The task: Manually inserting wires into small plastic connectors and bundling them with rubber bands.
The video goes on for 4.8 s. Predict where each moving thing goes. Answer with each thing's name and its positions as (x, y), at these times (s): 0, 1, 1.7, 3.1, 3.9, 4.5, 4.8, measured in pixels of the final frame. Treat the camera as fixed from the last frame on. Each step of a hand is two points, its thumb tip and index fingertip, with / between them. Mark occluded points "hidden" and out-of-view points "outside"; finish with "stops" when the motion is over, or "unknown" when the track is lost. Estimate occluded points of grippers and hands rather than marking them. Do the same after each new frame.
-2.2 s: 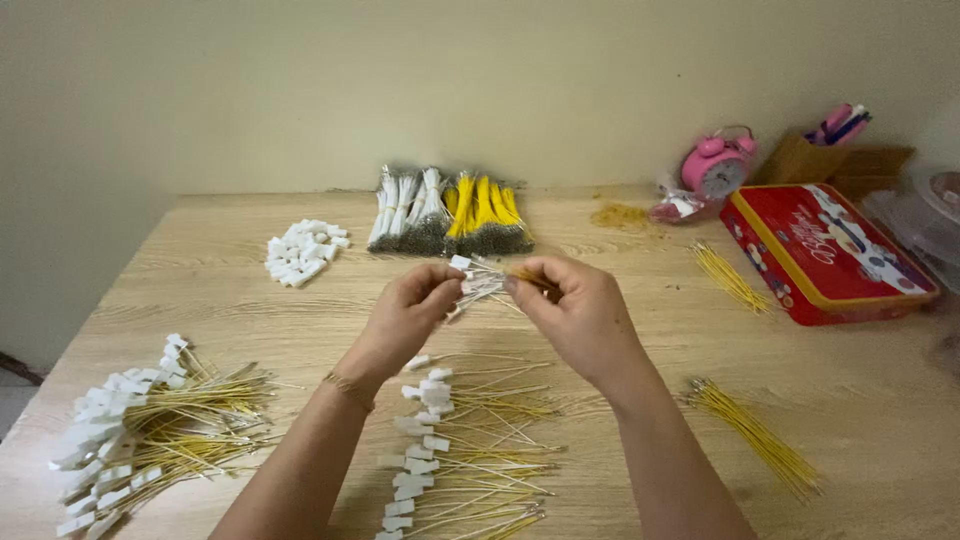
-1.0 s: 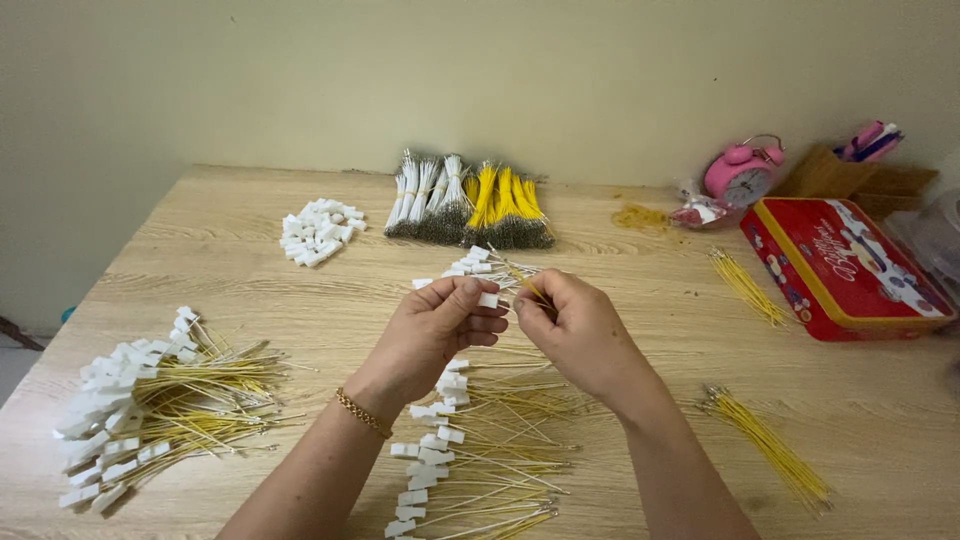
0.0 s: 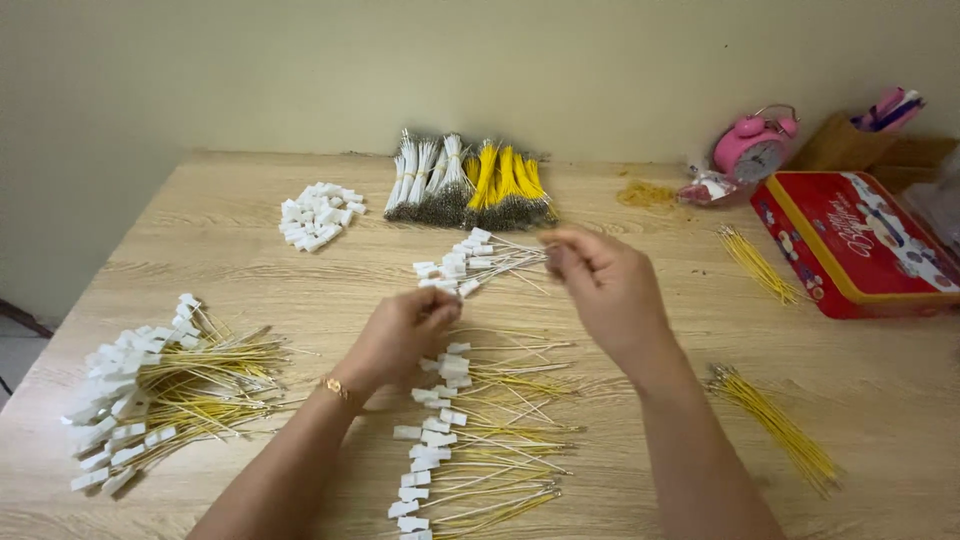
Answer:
small bunch of yellow wires: (555, 258) (545, 256) (539, 276) (543, 258) (549, 264) (546, 269) (547, 275)
white connector with wire: hidden (458, 255) (483, 269) (436, 342) stops
left hand: (458, 321)/(460, 316) (465, 264)/(464, 253) (471, 265)/(477, 253) (467, 301)/(464, 291) (446, 284)/(437, 277) (446, 271)/(454, 258) (460, 275)/(460, 244)
right hand: (554, 254)/(537, 242) (532, 270)/(520, 265) (517, 282)/(509, 276) (533, 263)/(520, 255) (524, 269)/(518, 259) (515, 273)/(508, 266) (513, 273)/(502, 261)

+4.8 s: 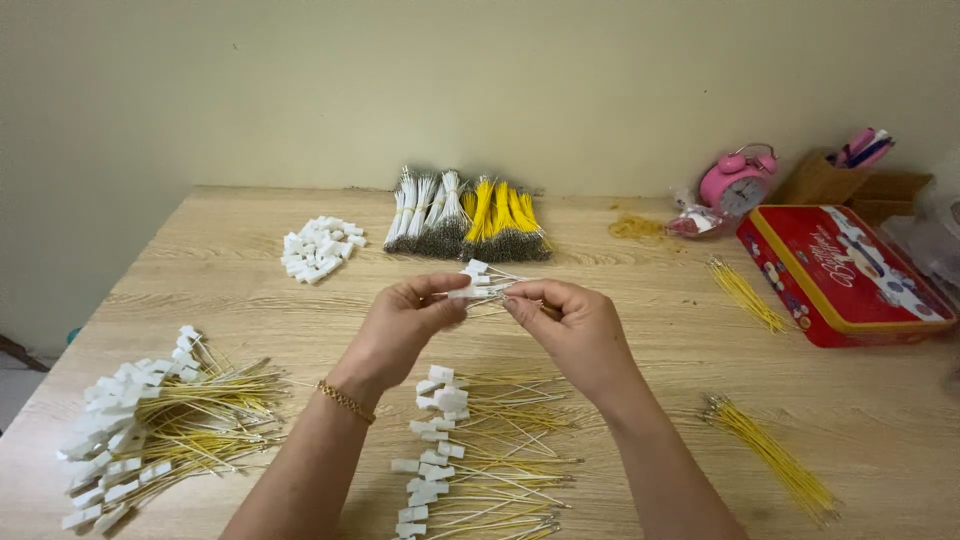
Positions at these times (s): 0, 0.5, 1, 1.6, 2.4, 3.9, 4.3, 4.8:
small bunch of yellow wires: (546, 309) (541, 305) (533, 310) (534, 314) (552, 289) (533, 309) (530, 317) (526, 317)
white connector with wire: (463, 293) (481, 301) (486, 308) (489, 314) (442, 373) hidden hidden hidden
left hand: (462, 309)/(463, 279) (463, 286)/(480, 288) (466, 294)/(482, 299) (474, 298)/(487, 304) (454, 323)/(459, 321) (465, 293)/(485, 303) stops
right hand: (514, 307)/(503, 296) (518, 310)/(509, 303) (517, 317)/(510, 318) (518, 321)/(512, 318) (551, 273)/(533, 276) (515, 316)/(514, 313) (514, 321)/(511, 322) (511, 323)/(508, 325)

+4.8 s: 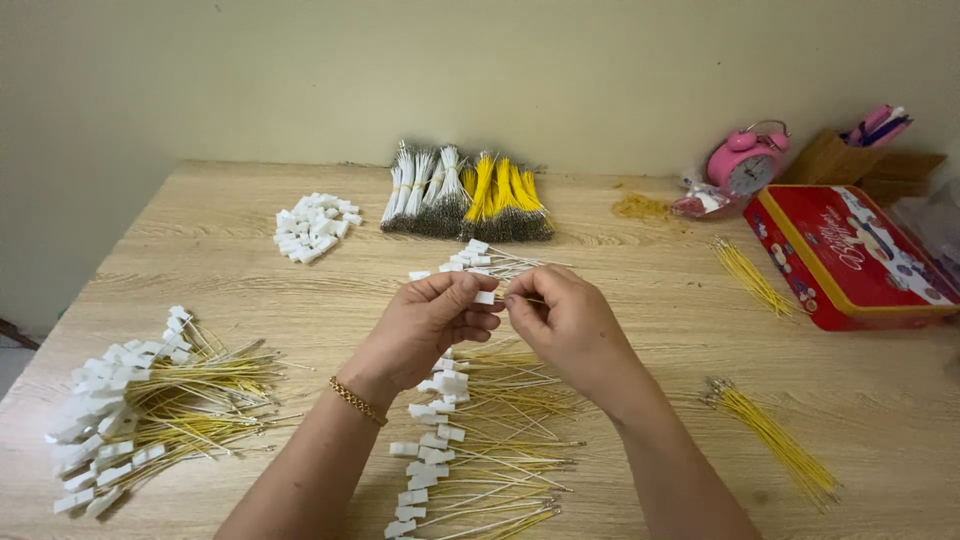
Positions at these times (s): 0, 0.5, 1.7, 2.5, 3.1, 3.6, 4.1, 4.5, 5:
thick bunch of yellow wires: (773, 435) (773, 435) (780, 374) (542, 276) (530, 283) (518, 293) (524, 295) (522, 301) (506, 296)
white connector with wire: (485, 297) (488, 302) (439, 359) stops
white connector with wire: hidden hidden hidden (420, 288) (398, 253) (464, 283) (466, 291) (474, 303) (476, 303)
left hand: (467, 276)/(490, 284) (474, 288)/(486, 288) (455, 282)/(467, 280) (425, 303)/(419, 292) (410, 264)/(401, 248) (468, 289)/(473, 281) (458, 279)/(468, 280) (459, 282)/(473, 286) (464, 284)/(472, 288)
right hand: (510, 304)/(507, 306) (525, 301)/(522, 298) (764, 356)/(764, 364) (517, 288)/(522, 289) (503, 288)/(512, 301) (498, 299)/(506, 310) (508, 305)/(507, 304) (497, 315)/(509, 319) (493, 315)/(501, 320)

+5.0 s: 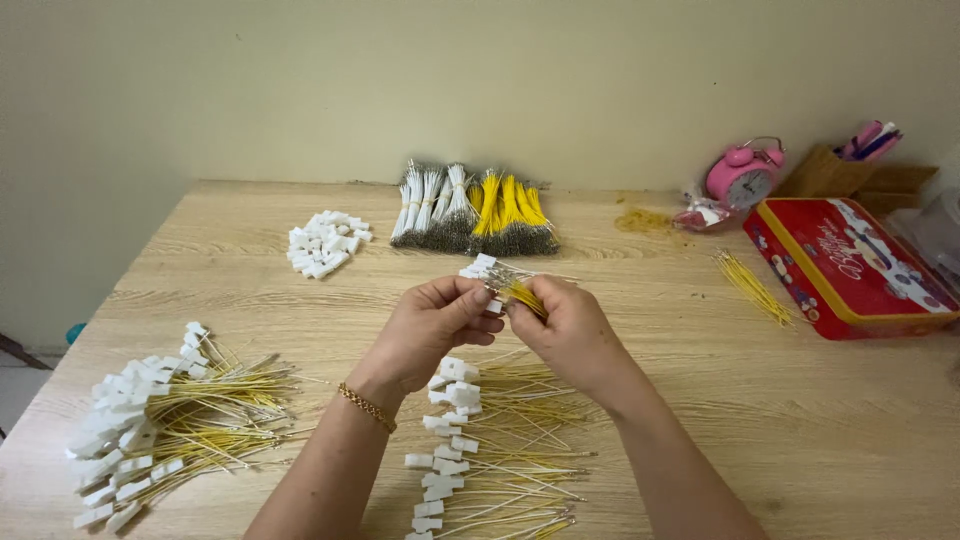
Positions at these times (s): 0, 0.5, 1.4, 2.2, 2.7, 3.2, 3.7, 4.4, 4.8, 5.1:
thick bunch of yellow wires: (525, 295) (593, 251) (606, 246) (534, 282) (536, 287) (544, 287) (531, 293) (520, 291) (613, 232) (594, 246)
white connector with wire: (494, 306) (455, 348) (455, 348) (455, 348) hidden hidden hidden hidden hidden hidden
white connector with wire: hidden hidden hidden (465, 286) (481, 291) (485, 299) (485, 301) (487, 303) (462, 345) (456, 344)
left hand: (480, 290)/(487, 294) (474, 343)/(473, 341) (477, 255)/(478, 262) (472, 295)/(479, 267) (462, 274)/(486, 278) (469, 283)/(489, 289) (468, 283)/(487, 288) (471, 285)/(481, 294) (461, 354)/(467, 346) (440, 310)/(440, 294)
right hand: (508, 319)/(516, 324) (578, 257)/(566, 270) (580, 256)/(579, 254) (509, 297)/(504, 286) (514, 307)/(520, 308) (513, 310)/(527, 311) (518, 311)/(512, 314) (506, 312)/(508, 314) (592, 233)/(588, 264) (574, 246)/(574, 256)

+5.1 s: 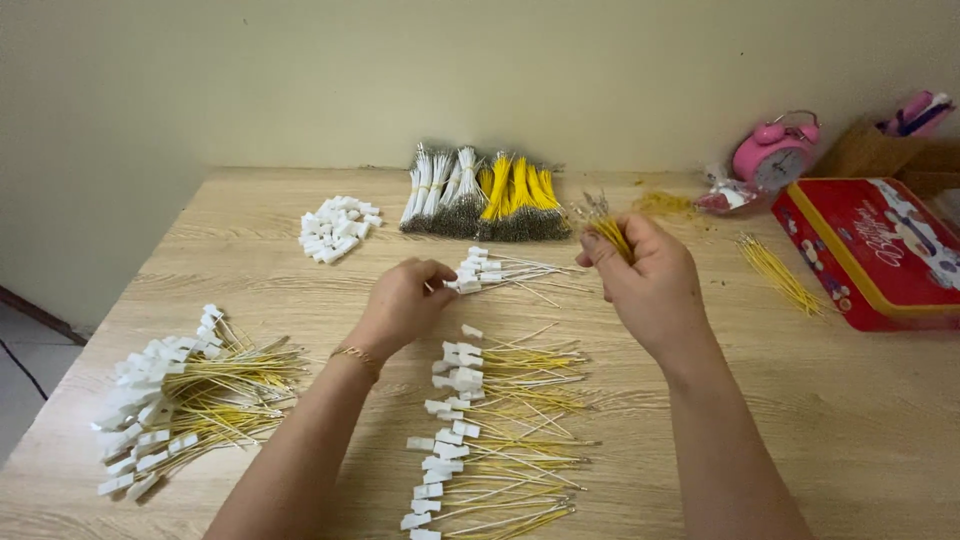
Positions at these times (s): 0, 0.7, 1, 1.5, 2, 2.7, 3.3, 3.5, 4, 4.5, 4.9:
thick bunch of yellow wires: (610, 234) (583, 256) (567, 265) (556, 276) (547, 280) (536, 285) (623, 215) (603, 241) (574, 257) (549, 290) (548, 284)
white connector with wire: (449, 282) (454, 269) (489, 273) (501, 279) (507, 283) (505, 287) (467, 334) (467, 334) (467, 334) hidden hidden
white connector with wire: hidden hidden hidden hidden hidden hidden hidden (454, 271) (471, 259) (491, 288) (489, 285)
left hand: (453, 299)/(452, 283) (469, 276)/(468, 261) (498, 282)/(493, 260) (482, 270)/(498, 262) (488, 274)/(499, 268) (495, 279)/(499, 277) (458, 314)/(460, 298) (454, 279)/(445, 266) (480, 276)/(467, 262) (481, 287)/(480, 286) (470, 272)/(484, 271)
right hand: (589, 234)/(589, 244) (546, 262)/(558, 283) (538, 282)/(539, 277) (532, 287)/(533, 289) (534, 294)/(530, 288) (530, 298)/(528, 293) (617, 213)/(606, 222) (579, 249)/(581, 248) (546, 269)/(542, 267) (528, 309)/(523, 292) (530, 306)/(529, 296)

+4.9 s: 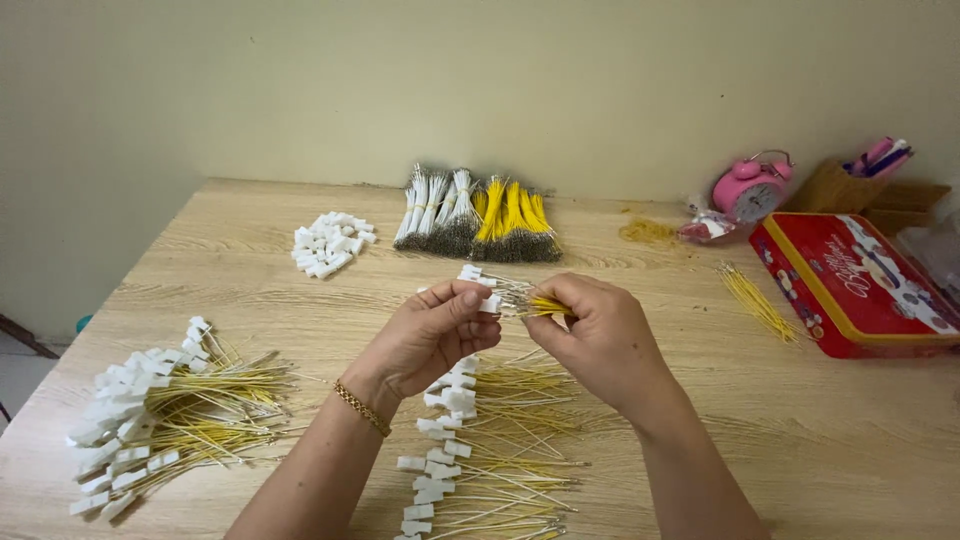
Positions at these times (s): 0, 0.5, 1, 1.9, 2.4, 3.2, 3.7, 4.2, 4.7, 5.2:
thick bunch of yellow wires: (547, 306) (539, 306) (532, 304) (579, 275) (560, 282) (549, 291) (541, 292) (533, 297) (620, 245) (588, 267)
white connector with wire: (489, 305) (495, 307) (501, 307) (463, 349) (463, 349) hidden hidden hidden hidden hidden
white connector with wire: hidden hidden hidden hidden (482, 290) (488, 293) (491, 298) (500, 300) (466, 346) (466, 346)
left hand: (471, 291)/(484, 291) (476, 290)/(484, 295) (489, 296)/(489, 298) (483, 303)/(482, 297) (497, 303)/(496, 286) (480, 295)/(486, 277) (483, 297)/(489, 280) (493, 301)/(497, 287) (468, 372)/(469, 352) (431, 304)/(432, 283)
right hand: (529, 326)/(529, 317) (526, 327)/(518, 318) (520, 321)/(516, 313) (550, 281)/(551, 278) (531, 295)/(527, 284) (528, 303)/(523, 301) (532, 302)/(511, 303) (519, 308)/(520, 315) (599, 243)/(584, 252) (566, 274)/(561, 269)

